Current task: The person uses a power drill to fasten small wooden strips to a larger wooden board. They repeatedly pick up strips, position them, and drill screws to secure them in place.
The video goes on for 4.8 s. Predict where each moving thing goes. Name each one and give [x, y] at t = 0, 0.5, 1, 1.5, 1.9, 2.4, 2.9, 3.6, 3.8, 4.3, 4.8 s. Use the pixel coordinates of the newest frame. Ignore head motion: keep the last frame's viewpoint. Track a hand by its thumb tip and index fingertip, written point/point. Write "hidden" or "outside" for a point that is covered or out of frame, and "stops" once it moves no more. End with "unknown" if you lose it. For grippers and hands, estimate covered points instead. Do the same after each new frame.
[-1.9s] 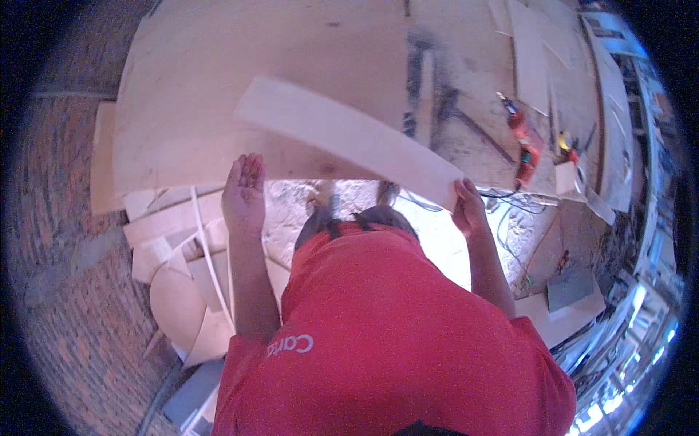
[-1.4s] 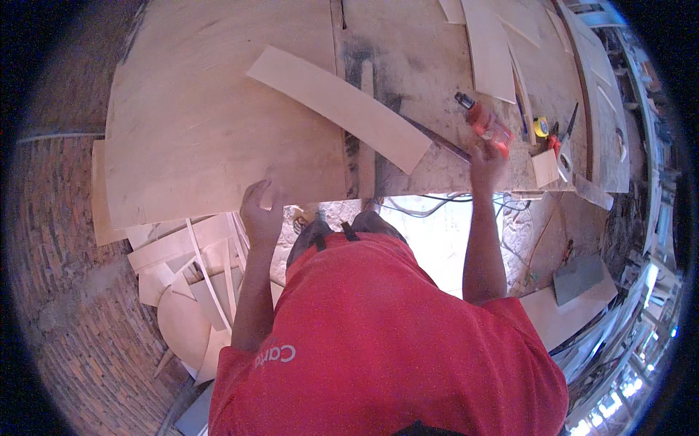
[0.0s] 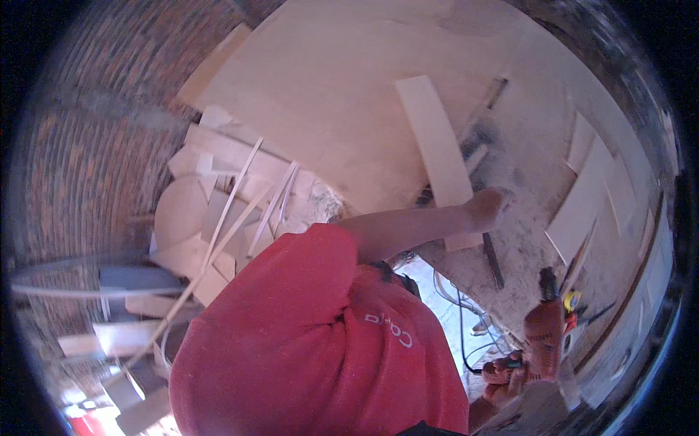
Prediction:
red corded power drill: [543, 332] [333, 193] [219, 136] [216, 110] [209, 103] [207, 97] stops
left hand: [506, 207]/[508, 201] [296, 165]/[304, 164] [242, 148]/[245, 145] [240, 127]/[239, 121] [244, 120]/[243, 116] [251, 116]/[251, 111] stops
right hand: [523, 373]/[520, 359] [368, 234]/[382, 220] [249, 163]/[262, 155] [233, 128]/[244, 109] [219, 116]/[232, 100] [218, 101]/[223, 85] stops

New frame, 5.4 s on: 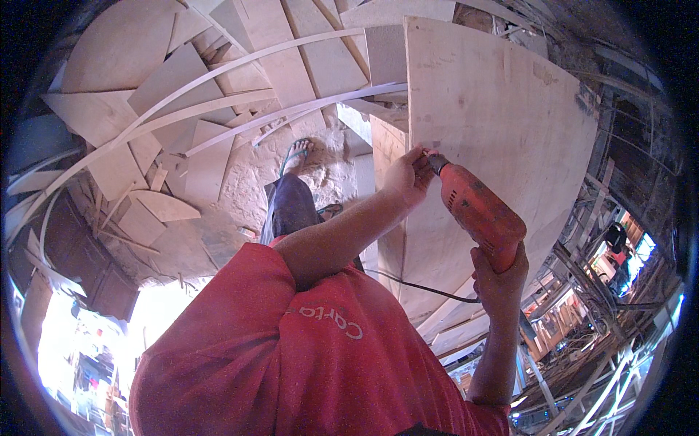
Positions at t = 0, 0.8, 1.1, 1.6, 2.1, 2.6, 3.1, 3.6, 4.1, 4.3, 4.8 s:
red corded power drill: [482, 213] [498, 224] [486, 247] [450, 294] [427, 321] [400, 343] [403, 328] [412, 304] [416, 306] [420, 304] [423, 302]
left hand: [416, 145]/[424, 148] [420, 166]/[424, 166] [390, 158]/[382, 159] [392, 128]/[379, 129] [365, 111]/[360, 107] [401, 264]/[399, 263] [398, 258]/[399, 263] [400, 225]/[402, 232] [400, 236]/[404, 242] [398, 234]/[402, 240] [393, 239]/[398, 242]
right hand: [476, 254]/[493, 232] [488, 265]/[499, 255] [470, 277]/[483, 270] [434, 317]/[445, 305] [412, 336]/[423, 326] [388, 359]/[395, 352] [392, 347]/[402, 336] [398, 331]/[410, 321] [408, 333]/[432, 315] [413, 330]/[437, 311] [413, 326]/[437, 308]

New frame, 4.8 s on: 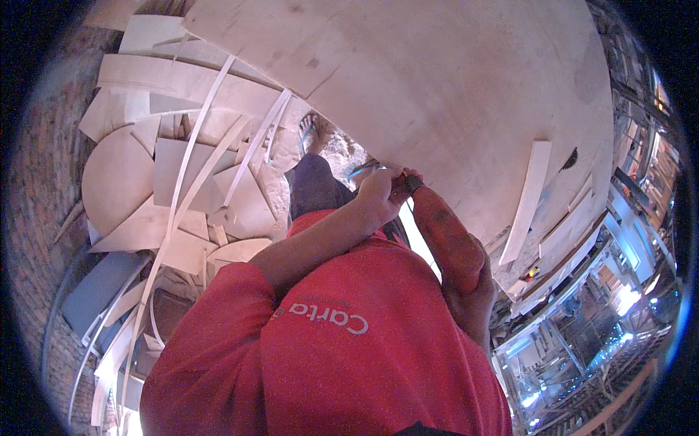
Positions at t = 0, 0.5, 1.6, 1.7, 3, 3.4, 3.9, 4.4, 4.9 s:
red corded power drill: [448, 235] [445, 235] [452, 243] [452, 242] [451, 235] [452, 234] [461, 221] [458, 219] [461, 213]
left hand: [401, 173]/[409, 173] [396, 168]/[405, 166] [431, 177]/[426, 172] [431, 176]/[427, 172] [432, 172]/[425, 166] [434, 170]/[429, 169] [368, 151]/[367, 168] [360, 106]/[344, 114] [364, 109]/[345, 119]
right hand: [444, 271]/[470, 236] [445, 273]/[469, 235] [447, 275]/[476, 243] [447, 274]/[476, 243] [445, 266]/[474, 236] [449, 265]/[475, 234] [468, 256]/[486, 223] [469, 253]/[482, 213] [477, 244]/[483, 207]

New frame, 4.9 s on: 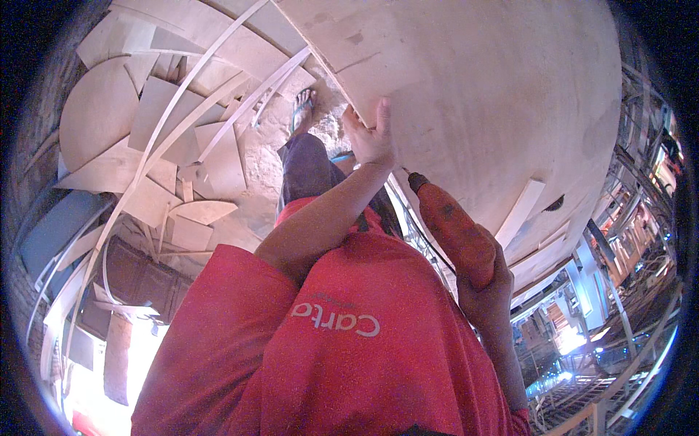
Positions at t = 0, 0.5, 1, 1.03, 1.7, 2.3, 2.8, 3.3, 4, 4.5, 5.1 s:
red corded power drill: [455, 231] [447, 233] [443, 236] [442, 238] [451, 281] [417, 300] [423, 310] [423, 315] [430, 310] [449, 303] [457, 246]
left hand: [383, 100]/[356, 104] [384, 102]/[358, 103] [376, 105]/[358, 107] [375, 105]/[358, 107] [402, 149]/[385, 129] [335, 147]/[329, 147] [454, 221]/[455, 219] [469, 270]/[471, 270] [468, 266]/[470, 264] [427, 247]/[427, 235] [382, 155]/[393, 158]
right hand: [464, 265]/[478, 231] [459, 266]/[475, 227] [446, 280]/[470, 236] [445, 281]/[469, 238] [428, 299]/[444, 294] [405, 313]/[421, 303] [408, 319]/[420, 319] [411, 323]/[421, 324] [414, 320]/[422, 317] [432, 319]/[446, 310] [443, 284]/[457, 268]

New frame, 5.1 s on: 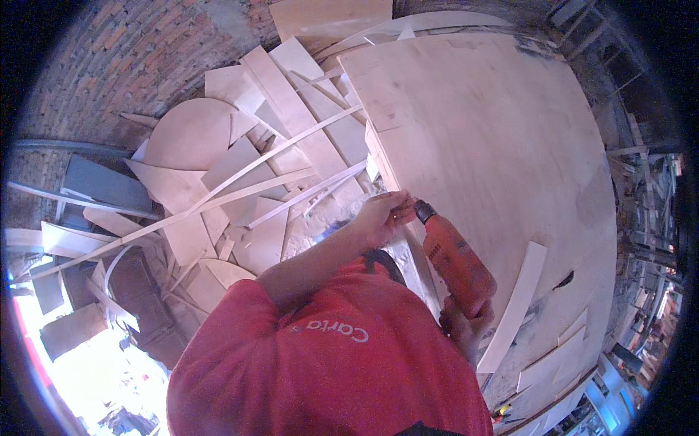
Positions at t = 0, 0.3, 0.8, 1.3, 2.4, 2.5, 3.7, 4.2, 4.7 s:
red corded power drill: [459, 263] [456, 244] [441, 209] [435, 191] [410, 131] [409, 131] [481, 217] stops
left hand: [400, 190]/[408, 195] [394, 175]/[402, 180] [389, 154]/[395, 159] [386, 148]/[393, 151] [394, 152]/[400, 151] [394, 153]/[400, 152] [386, 193]/[383, 185] [439, 295]/[442, 292] [464, 307]/[466, 304]
right hand: [448, 302]/[461, 291] [450, 281]/[465, 267] [440, 242]/[456, 229] [433, 224]/[454, 215] [419, 150]/[435, 124] [418, 150]/[435, 125] [439, 290]/[454, 287] [402, 372]/[409, 373] [468, 374]/[476, 377]

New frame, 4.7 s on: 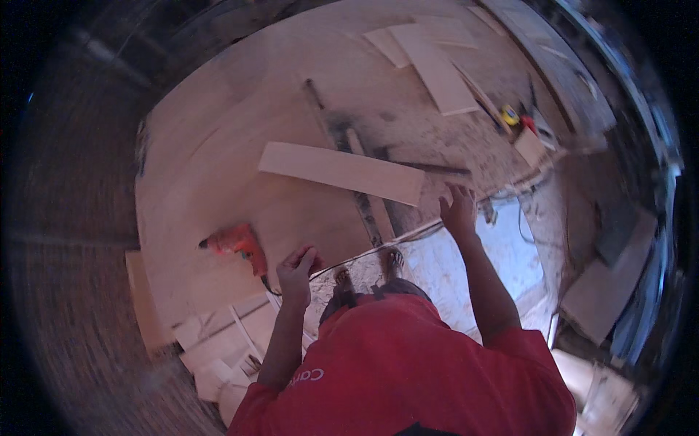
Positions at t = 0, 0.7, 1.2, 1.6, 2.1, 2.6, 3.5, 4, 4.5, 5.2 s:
red corded power drill: [236, 241] [236, 241] [236, 241] [236, 241] [236, 241] [236, 241] [236, 241] [238, 241] [220, 249] [166, 303]
hammer with dark handle: [424, 167] [420, 122] [362, 123] [206, 280] [191, 307] [189, 309] [279, 225] [294, 222] [294, 222] hidden
left hand: [311, 254]/[312, 249] [271, 347]/[269, 346] [203, 335]/[199, 334] [202, 309]/[194, 307] [204, 308]/[198, 307] [206, 307]/[196, 306] [214, 319]/[205, 318] [233, 330]/[224, 329] [239, 345]/[237, 347] [205, 304]/[209, 300]
right hand: [440, 200]/[446, 186] [438, 128]/[444, 123] [380, 137]/[390, 132] [247, 278]/[245, 267] [218, 296]/[212, 287] [215, 300]/[206, 291] [296, 236]/[302, 231] [269, 255]/[272, 222] [241, 252]/[247, 253] [194, 294]/[194, 273]

